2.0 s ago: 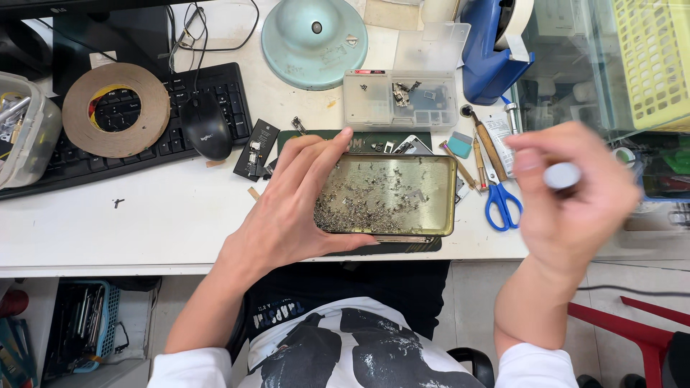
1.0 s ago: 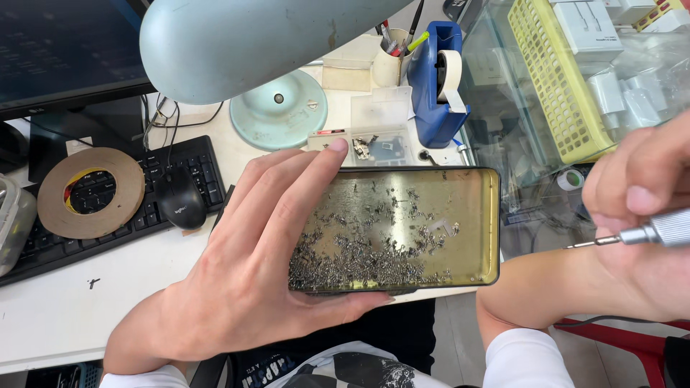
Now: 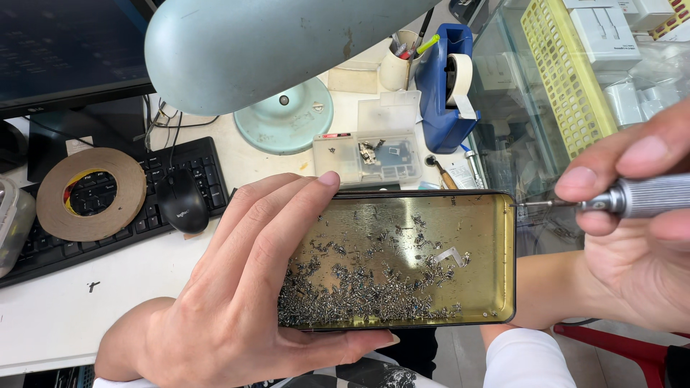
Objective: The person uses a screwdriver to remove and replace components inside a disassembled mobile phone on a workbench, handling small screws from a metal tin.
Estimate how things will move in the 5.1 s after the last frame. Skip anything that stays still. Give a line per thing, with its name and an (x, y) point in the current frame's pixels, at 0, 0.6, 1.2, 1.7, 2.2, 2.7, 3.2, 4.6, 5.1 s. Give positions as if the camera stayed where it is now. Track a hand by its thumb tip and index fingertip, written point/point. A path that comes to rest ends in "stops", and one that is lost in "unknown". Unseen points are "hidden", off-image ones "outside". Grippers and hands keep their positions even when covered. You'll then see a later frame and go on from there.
shallow gold metal tin of screws: (394, 259) (387, 256) (383, 256) (386, 259) (385, 257) (385, 253) (382, 249) (311, 245) (232, 281)
silver precision screwdriver: (645, 198) (573, 217) (545, 214) (545, 217) (540, 212) (616, 286) (554, 331) (478, 225) (430, 208)
left hand: (396, 330)/(322, 179) (379, 333)/(304, 258) (377, 334)/(319, 246) (383, 336)/(325, 240) (383, 336)/(323, 236) (379, 329)/(321, 233) (366, 325)/(311, 249) (315, 286)/(270, 250) (239, 316)/(193, 294)
right hand: (652, 203)/(626, 161) (557, 233)/(530, 202) (521, 227)/(499, 201) (519, 228)/(561, 138) (524, 219)/(514, 182) (499, 339)/(580, 257) (528, 277)/(503, 260) (444, 212)/(414, 187) (512, 175)/(471, 164)

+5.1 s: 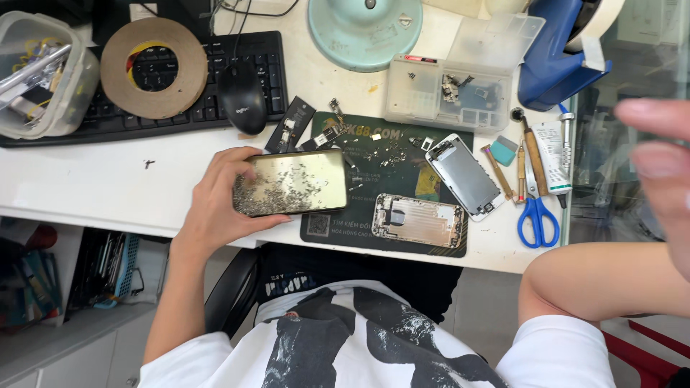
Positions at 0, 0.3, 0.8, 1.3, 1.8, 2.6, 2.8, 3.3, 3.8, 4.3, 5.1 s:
shallow gold metal tin of screws: (290, 182) (328, 193) (325, 190) (328, 193) (393, 190) (474, 263) (472, 257) (474, 257) (548, 256) (550, 244) (542, 244)
silver precision screwdriver: (574, 147) (544, 123) (527, 144) (604, 166) (537, 178) (628, 263) (623, 255) (625, 253) outside (589, 328) (599, 312)
left hand: (290, 217)/(253, 183) (322, 228)/(295, 186) (320, 222)/(295, 183) (323, 223)/(295, 185) (381, 242)/(337, 170) (436, 349)/(378, 217) (433, 342)/(377, 215) (438, 342)/(379, 213) (502, 350)/(443, 211) (500, 324)/(447, 197) (493, 323)/(447, 194)
right hand: (687, 135)/(618, 113) (499, 91)/(488, 90) (486, 122)/(479, 115) (552, 119)/(528, 115) (496, 158)/(478, 146) (561, 202)/(541, 194) (565, 196)/(540, 191) (557, 189)/(540, 189) (605, 241)/(588, 188) (580, 265)/(509, 245) (549, 259)/(519, 219)

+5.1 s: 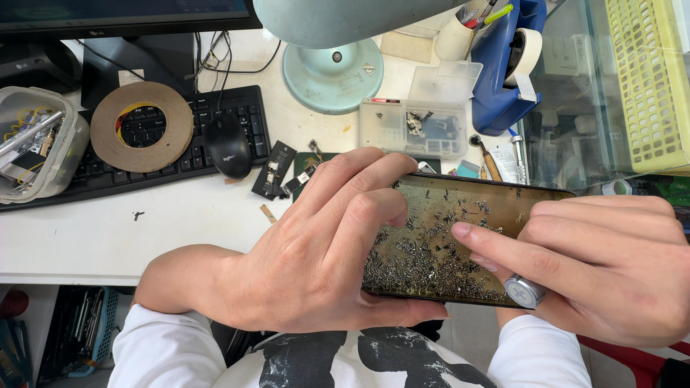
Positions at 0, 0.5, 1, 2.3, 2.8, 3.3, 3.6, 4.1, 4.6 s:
shallow gold metal tin of screws: (464, 241) (462, 241) (460, 241) (458, 241) (333, 210) (322, 232) (311, 231) (302, 233) (306, 231)
silver precision screwdriver: (524, 291) (523, 291) (521, 289) (502, 284) (538, 197) (437, 218) (420, 223) (409, 212) (415, 208)
left hand: (441, 309)/(393, 213) (441, 310)/(391, 213) (439, 308)/(393, 211) (438, 306)/(392, 214) (330, 250)/(288, 204) (318, 262)/(283, 226) (307, 262)/(275, 226) (295, 262)/(270, 224) (297, 260)/(284, 212)
right hand: (485, 256)/(456, 226) (488, 250)/(454, 226) (487, 250)/(452, 223) (484, 240)/(446, 223) (498, 164)/(480, 146) (413, 198)/(399, 193) (455, 200)/(403, 200) (403, 204)/(392, 196) (401, 202)/(399, 187)

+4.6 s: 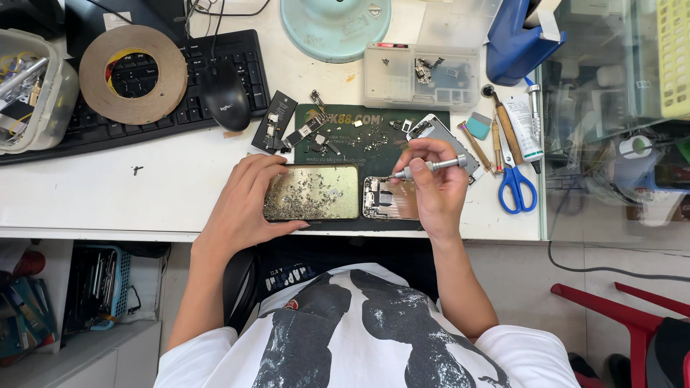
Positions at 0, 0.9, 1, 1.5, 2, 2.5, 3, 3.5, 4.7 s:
silver precision screwdriver: (426, 168) (359, 135) (358, 136) (347, 150) (346, 152) (342, 155) (334, 156) (324, 158) (319, 163)
left hand: (303, 222)/(289, 173) (316, 222)/(306, 194) (323, 222)/(309, 188) (321, 212)/(312, 184) (318, 211)/(309, 184) (318, 208)/(304, 184) (283, 200)/(279, 196) (276, 199)/(271, 199) (268, 192)/(270, 187)
right hand: (411, 161)/(409, 147) (337, 152)/(354, 110) (339, 151)/(356, 115) (330, 165)/(349, 142) (332, 164)/(349, 144) (329, 167)/(344, 149) (324, 168)/(339, 150) (315, 170)/(326, 152) (316, 169)/(320, 157)

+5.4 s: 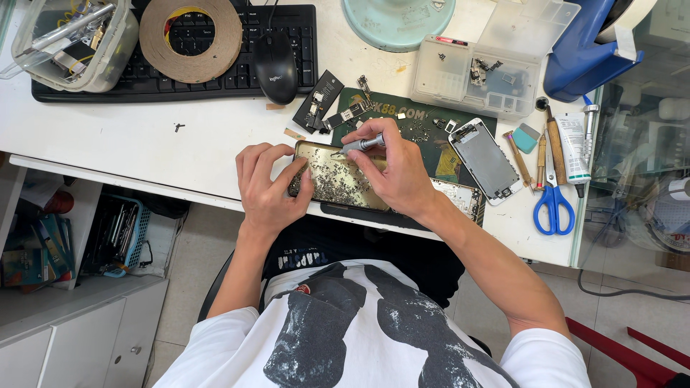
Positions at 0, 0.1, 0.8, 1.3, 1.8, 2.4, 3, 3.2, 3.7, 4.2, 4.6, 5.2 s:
shallow gold metal tin of screws: (341, 175) (341, 175) (339, 175) (341, 177) (333, 180) (223, 152) (228, 149) stops
silver precision screwdriver: (360, 144) (357, 143) (335, 150) (380, 134) (417, 146) (434, 151) (461, 163) (471, 170) (478, 177) (483, 184) (478, 183) (476, 182)
left hand: (307, 166)/(307, 163) (305, 165)/(306, 162) (296, 166)/(300, 163) (332, 195)/(310, 136) (312, 209)/(309, 145) (218, 189)/(197, 125) (315, 172)/(302, 151) (419, 192)/(417, 165) (434, 185)/(441, 177) (430, 181)/(436, 180) stops
right hand: (356, 152)/(361, 138) (355, 151)/(360, 137) (339, 155)/(336, 148) (387, 136)/(387, 119) (428, 143)/(421, 129) (443, 146)/(442, 134) (467, 148)/(463, 124) (474, 158)/(503, 131) (487, 171)/(509, 148) (492, 182)/(514, 160) (486, 181)/(504, 162) (484, 179)/(500, 160)

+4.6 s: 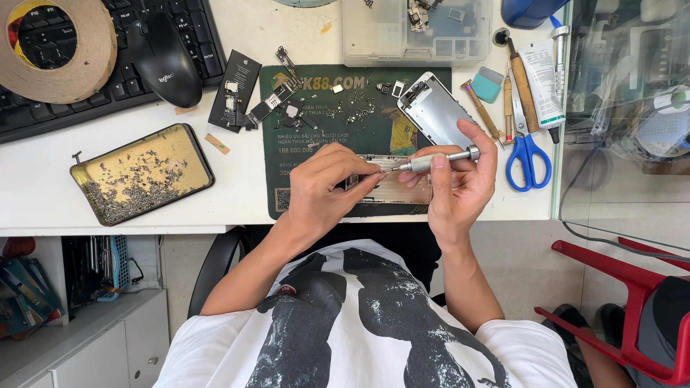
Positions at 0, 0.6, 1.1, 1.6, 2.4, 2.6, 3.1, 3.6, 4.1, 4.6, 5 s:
silver precision screwdriver: (431, 162) (429, 160) (425, 161) (453, 178) (376, 183) (376, 183) (375, 183) (375, 182) (369, 183) stops
open phone rear housing: (394, 183) (394, 183) (394, 183) (395, 179) (404, 174) stops
left hand: (376, 169)/(379, 169) (377, 169)/(380, 171) (381, 171)/(378, 169) (366, 203)/(367, 152) (372, 200)/(357, 141) (372, 202)/(357, 141) (372, 202)/(357, 142) (372, 203)/(357, 141) (371, 203)/(357, 142) (370, 205)/(357, 144) (368, 208)/(358, 149)
right hand: (439, 158)/(458, 130) (436, 157)/(453, 129) (431, 156)/(447, 129) (440, 180)/(483, 161) (375, 194)/(376, 189) (375, 195)/(375, 190) (376, 196)/(373, 189) (377, 196)/(372, 189) (375, 197)/(362, 189) (368, 196)/(364, 184) (365, 197)/(360, 188)

